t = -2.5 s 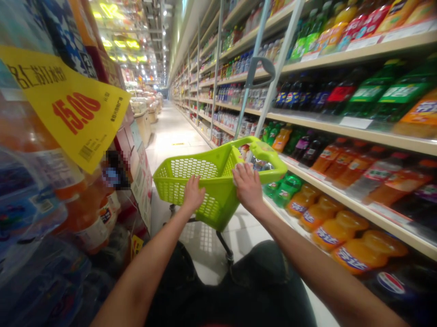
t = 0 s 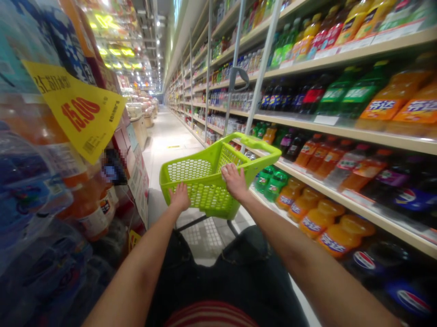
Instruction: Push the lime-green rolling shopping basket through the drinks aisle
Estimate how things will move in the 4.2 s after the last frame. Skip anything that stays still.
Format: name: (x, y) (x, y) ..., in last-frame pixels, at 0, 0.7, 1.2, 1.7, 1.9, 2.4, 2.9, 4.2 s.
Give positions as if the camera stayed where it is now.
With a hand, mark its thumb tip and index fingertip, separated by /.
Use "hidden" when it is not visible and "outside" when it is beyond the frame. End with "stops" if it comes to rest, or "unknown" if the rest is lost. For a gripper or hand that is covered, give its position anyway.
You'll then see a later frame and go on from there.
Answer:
lime-green shopping cart: (213, 180) (213, 171) (215, 168) (216, 168) (216, 168) (214, 170) (207, 173) (211, 160)
crumpled white wipe: (226, 169) (202, 170) (208, 172) (199, 175) (187, 175) (173, 177) (166, 178) hidden
left hand: (187, 200)/(187, 184) (210, 176)/(210, 166) (207, 176)/(207, 167) (195, 180)/(199, 172) (185, 181)/(189, 173) (169, 183)/(174, 174) (164, 181)/(169, 173) unknown
right hand: (227, 177)/(221, 169) (205, 178)/(201, 169) (218, 178)/(212, 168) (217, 182)/(213, 171) (217, 183)/(213, 173) (217, 184)/(213, 174) (224, 179)/(220, 168) (219, 168)/(213, 160)

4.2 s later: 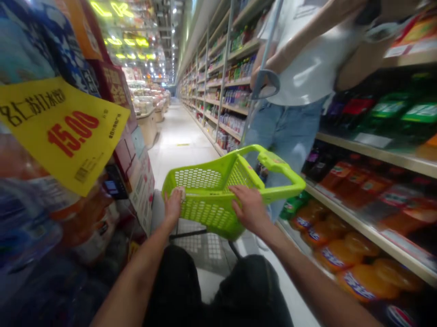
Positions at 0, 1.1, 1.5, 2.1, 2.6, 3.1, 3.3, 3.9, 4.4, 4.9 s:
crumpled white wipe: hidden (203, 191) (217, 195) (213, 198) (214, 194) (224, 197) (235, 191) (241, 187) (254, 187) (233, 191)
right hand: (232, 202)/(224, 191) (244, 202)/(241, 189) (245, 202)/(242, 189) (211, 207)/(209, 189) (220, 196)/(214, 188) (218, 202)/(221, 185) (239, 196)/(233, 184) (242, 198)/(232, 191) (260, 196)/(252, 185) (237, 199)/(228, 190)

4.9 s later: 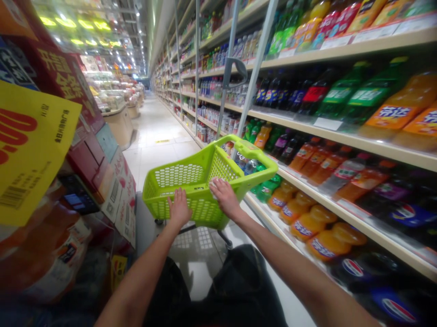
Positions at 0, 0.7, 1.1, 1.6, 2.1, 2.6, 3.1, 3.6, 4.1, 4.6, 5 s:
lime-green shopping cart: (203, 184) (202, 186) (203, 185) (204, 186) (205, 186) (209, 188) (208, 187) (210, 190) (211, 193) stops
crumpled white wipe: (214, 186) (193, 192) (181, 189) (162, 189) (163, 190) (180, 190) (186, 190) (156, 195) (162, 196) (181, 193) (157, 196)
left hand: (189, 207)/(185, 190) (192, 194)/(190, 185) (183, 198)/(187, 187) (163, 199)/(168, 188) (165, 199)/(171, 190) (177, 200)/(183, 191) (183, 201)/(189, 190) (157, 202)/(160, 192) (164, 202)/(168, 193) (179, 202)/(183, 193) (160, 201)/(161, 196)
right hand: (219, 194)/(210, 186) (201, 207)/(203, 185) (210, 196)/(207, 180) (210, 198)/(205, 187) (211, 200)/(205, 189) (214, 200)/(208, 189) stops

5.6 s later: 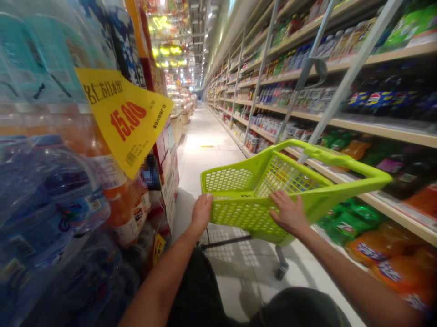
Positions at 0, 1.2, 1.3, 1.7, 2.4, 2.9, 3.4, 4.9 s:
lime-green shopping cart: (268, 194) (266, 192) (265, 192) (257, 190) (258, 199) (265, 207) (268, 215) (249, 202)
crumpled white wipe: (208, 197) (224, 201) (227, 203) (216, 198) (224, 212) (238, 217) (253, 231) (265, 221)
left hand: (209, 202)/(213, 196) (225, 209)/(230, 205) (225, 211)/(231, 206) (212, 206)/(221, 199) (220, 220)/(230, 212) (242, 222)/(241, 208) (247, 219)/(263, 218) (224, 234)/(227, 214)
right hand: (270, 207)/(267, 194) (273, 210)/(267, 204) (268, 211)/(263, 204) (258, 209)/(254, 201) (254, 214)/(254, 204) (235, 228)/(242, 208) (246, 236)/(246, 216) (267, 236)/(256, 218)

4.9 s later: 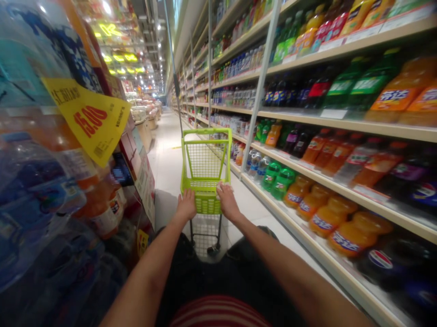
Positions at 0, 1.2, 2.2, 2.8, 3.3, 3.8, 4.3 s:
crumpled white wipe: (220, 188) (207, 187) (203, 188) (222, 186) (228, 188) (222, 187) (219, 186)
left hand: (193, 205)/(193, 191) (188, 209)/(188, 192) (183, 207)/(187, 192) (190, 205)/(195, 192) (193, 204)/(196, 192) stops
right hand: (222, 198)/(214, 188) (210, 197)/(201, 188) (205, 199)/(198, 191) (225, 198)/(218, 189) (230, 198)/(223, 189) (225, 197)/(218, 189) (222, 197)/(215, 190)

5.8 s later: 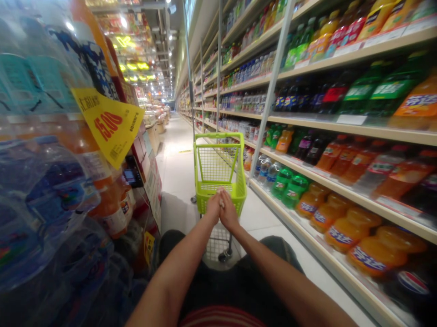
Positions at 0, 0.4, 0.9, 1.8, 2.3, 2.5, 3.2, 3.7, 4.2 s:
crumpled white wipe: (221, 198) (216, 192) (223, 192) (222, 193) (225, 195) (230, 194) (233, 192) (234, 187) (232, 186)
left hand: (222, 195)/(223, 192) (221, 199)/(220, 195) (215, 204)/(215, 196) (206, 212)/(210, 197) (205, 212)/(208, 197) (205, 212)/(208, 197) (205, 210)/(209, 195) (204, 201)/(209, 188) (203, 196)/(209, 186)
right hand: (221, 204)/(220, 191) (216, 200)/(219, 187) (228, 204)/(222, 191) (226, 204)/(221, 191) (231, 203)/(223, 193) (235, 202)/(228, 192) (237, 201)/(231, 192) (235, 194)/(231, 184) (237, 198)/(230, 186)

